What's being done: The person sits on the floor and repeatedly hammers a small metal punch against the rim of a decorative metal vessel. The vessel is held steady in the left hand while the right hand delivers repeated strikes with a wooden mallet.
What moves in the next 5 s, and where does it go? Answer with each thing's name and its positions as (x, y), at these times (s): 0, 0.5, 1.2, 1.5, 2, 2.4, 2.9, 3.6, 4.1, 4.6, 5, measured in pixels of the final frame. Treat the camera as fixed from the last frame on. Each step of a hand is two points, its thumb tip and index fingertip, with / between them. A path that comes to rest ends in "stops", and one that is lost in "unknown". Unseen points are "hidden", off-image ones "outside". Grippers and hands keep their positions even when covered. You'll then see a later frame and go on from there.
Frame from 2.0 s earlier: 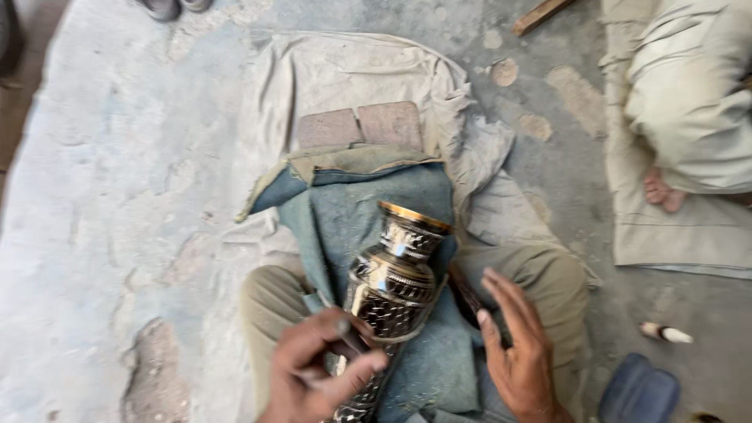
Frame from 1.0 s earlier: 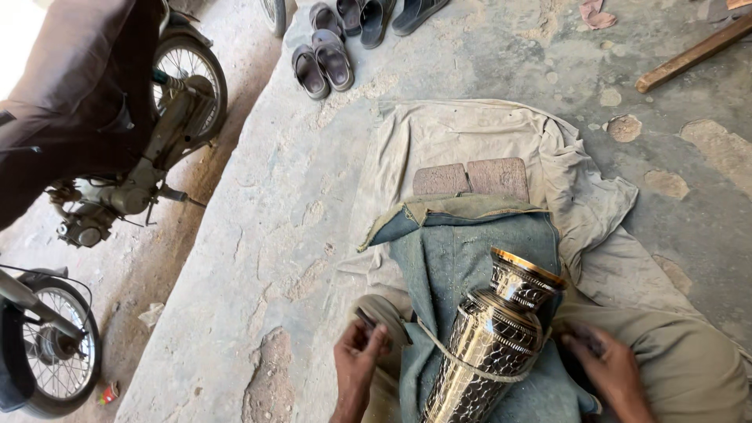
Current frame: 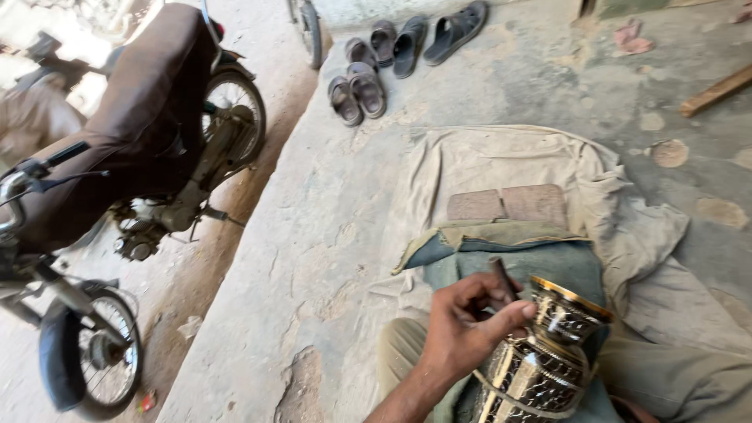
small metal punch: (508, 288) (528, 288) (556, 291) (591, 303) (586, 299) (591, 297) (592, 298) (598, 298) (601, 302) (611, 306) (612, 308)
wooden mallet stick: (635, 411) outside outside outside outside outside outside outside outside outside outside
left hand: (527, 309)/(517, 301) (539, 314)/(530, 304) (568, 317)/(557, 299) (597, 325)/(597, 288) (594, 324)/(587, 278) (596, 322)/(587, 283) (596, 324)/(591, 283) (598, 324)/(595, 285) (597, 325)/(605, 291) (600, 327)/(613, 289) (599, 327)/(616, 292)

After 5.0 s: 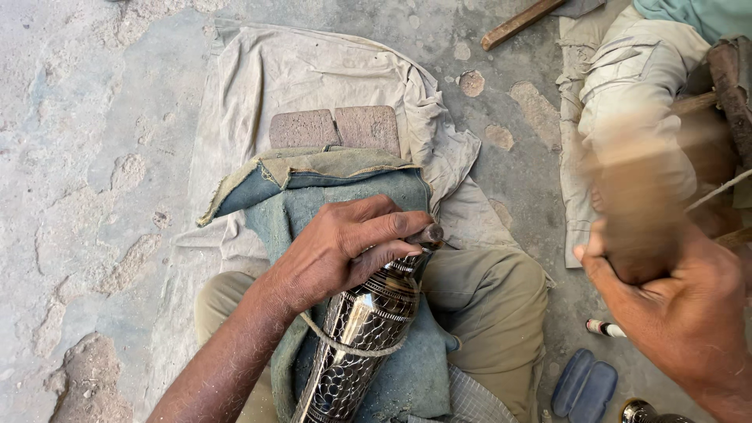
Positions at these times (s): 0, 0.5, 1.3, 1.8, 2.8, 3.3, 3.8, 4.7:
small metal punch: (427, 236) (409, 222) (393, 216) (444, 242) (460, 255) stops
wooden mallet stick: (640, 211) (563, 196) (541, 195) (654, 231) (525, 304) (550, 297) (527, 295) (520, 300)
left hand: (416, 256)/(430, 219) (415, 246)/(408, 206) (413, 239)/(401, 201) (433, 268)/(443, 232) (445, 272)/(466, 238) (445, 271)/(466, 238) stops
right hand: (586, 268)/(598, 229) (608, 245)/(607, 201) (609, 248)/(615, 212) (580, 334)/(586, 269) (523, 350)/(545, 318) (523, 345)/(541, 314) (519, 341)/(540, 312) (513, 346)/(534, 319)

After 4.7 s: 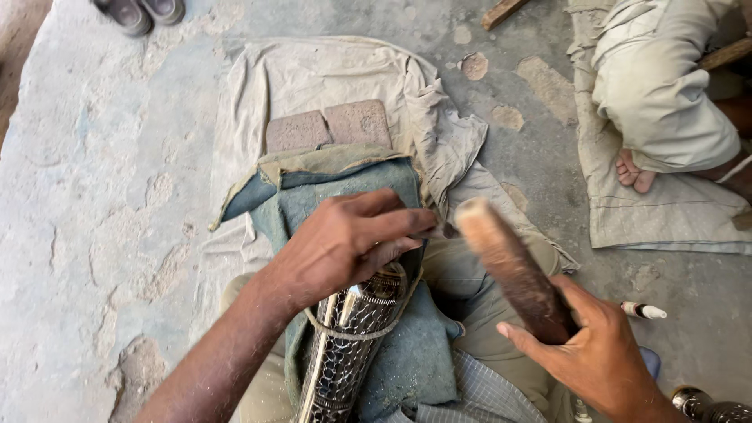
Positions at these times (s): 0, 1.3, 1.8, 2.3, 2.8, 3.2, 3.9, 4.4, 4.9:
small metal punch: (436, 231) (433, 230) (432, 224) (429, 221) stops
wooden mallet stick: (523, 282) (595, 257) (647, 257) (683, 236) (675, 237) (588, 246) (615, 246) (639, 254) (562, 257)
right hand: (517, 329)/(539, 301) (556, 317)/(587, 284) (557, 306)/(585, 277) (563, 302)/(590, 276) (563, 303)/(589, 280) (562, 306)/(592, 279) (572, 309)/(599, 272) (581, 310)/(610, 273) (576, 307)/(601, 268)

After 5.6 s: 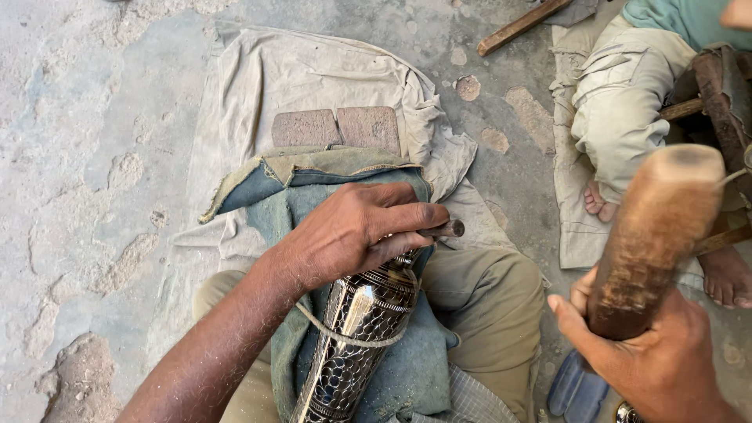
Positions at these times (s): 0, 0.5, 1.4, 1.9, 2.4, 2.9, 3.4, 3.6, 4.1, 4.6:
small metal punch: (439, 230) (430, 229) (429, 226) (416, 228) (416, 221) (402, 222) (414, 220) stops
wooden mallet stick: (644, 256) (539, 269) (557, 247) (529, 261) (588, 218) (591, 219) (546, 228) (574, 199) (550, 208) (536, 218)
left hand: (428, 249)/(446, 216) (426, 248)/(438, 217) (421, 244)/(432, 211) (419, 245)/(430, 209) (418, 241)/(422, 209) (412, 243)/(407, 206) (415, 246)/(414, 207) (418, 245)/(416, 203) (417, 244)/(417, 206) (418, 244)/(422, 205)
right hand: (555, 318)/(576, 286) (562, 318)/(584, 279) (561, 314)/(582, 280) (568, 298)/(588, 255) (562, 289)/(583, 250) (549, 291)/(574, 263) (591, 276)/(592, 226) (590, 265)/(600, 208) (581, 263)/(585, 206) (575, 269)/(582, 217)

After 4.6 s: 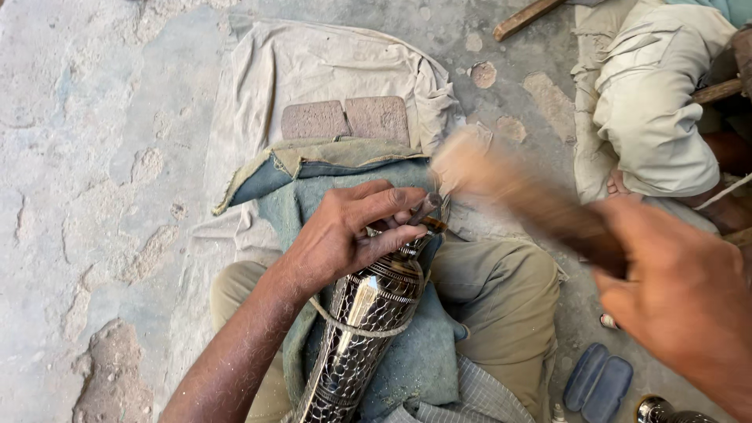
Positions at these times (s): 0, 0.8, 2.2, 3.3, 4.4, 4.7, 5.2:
small metal punch: (422, 213) (428, 213) (427, 221) (290, 273) (236, 287) (302, 247) (435, 224)
wooden mallet stick: (546, 209) (595, 198) (527, 225) (459, 318) (477, 378) (477, 378) (524, 325)
left hand: (421, 236)/(425, 196) (422, 240)/(433, 200) (423, 240)/(436, 211) (312, 287)/(293, 286) (252, 296)/(241, 284) (324, 262)/(316, 251) (433, 246)/(445, 217)
right hand: (588, 262)/(596, 208) (590, 263)/(600, 209) (573, 265)/(581, 232) (468, 360)/(472, 310) (430, 223)/(411, 220) (444, 302)/(442, 281) (499, 348)/(508, 291)

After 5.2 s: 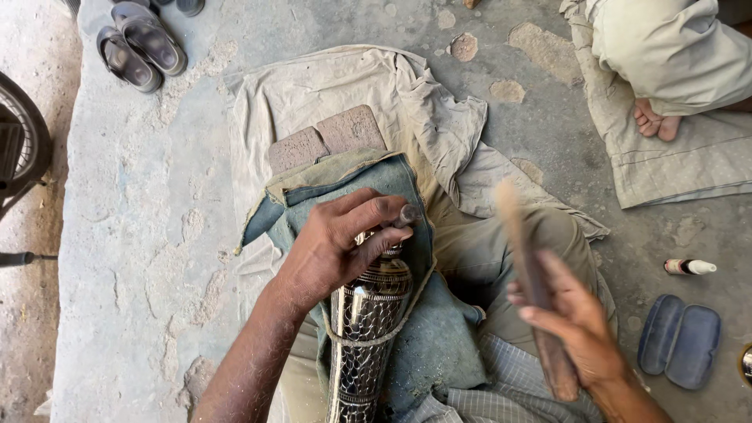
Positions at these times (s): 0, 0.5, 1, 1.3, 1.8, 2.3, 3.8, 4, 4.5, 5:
engraved metal vase: (367, 320) (367, 320) (367, 320) (367, 320) (367, 320) (367, 320) (367, 320) (356, 317) stops
small metal punch: (401, 219) (417, 226) hidden hidden hidden (411, 224) (275, 305) (284, 329) (301, 311) (374, 221)
wooden mallet stick: (536, 294) (586, 254) (526, 301) (495, 342) (495, 342) (496, 285) (479, 341) (479, 341) (479, 341) (487, 309)
left hand: (405, 239)/(407, 209) (404, 244)/(423, 209) (501, 415)/(497, 399) outside outside (415, 241)/(410, 219) (303, 309)/(291, 301) (316, 334)/(305, 328) (327, 318)/(320, 314) (384, 243)/(379, 218)
right hand: (528, 322)/(530, 261) (552, 302)/(586, 265) (534, 346)/(537, 292) (489, 310)/(483, 273) (440, 211)/(430, 184) (508, 336)/(514, 278) (477, 307)/(474, 271) (377, 219)/(387, 190) (427, 217)/(412, 208) (499, 351)/(484, 289)

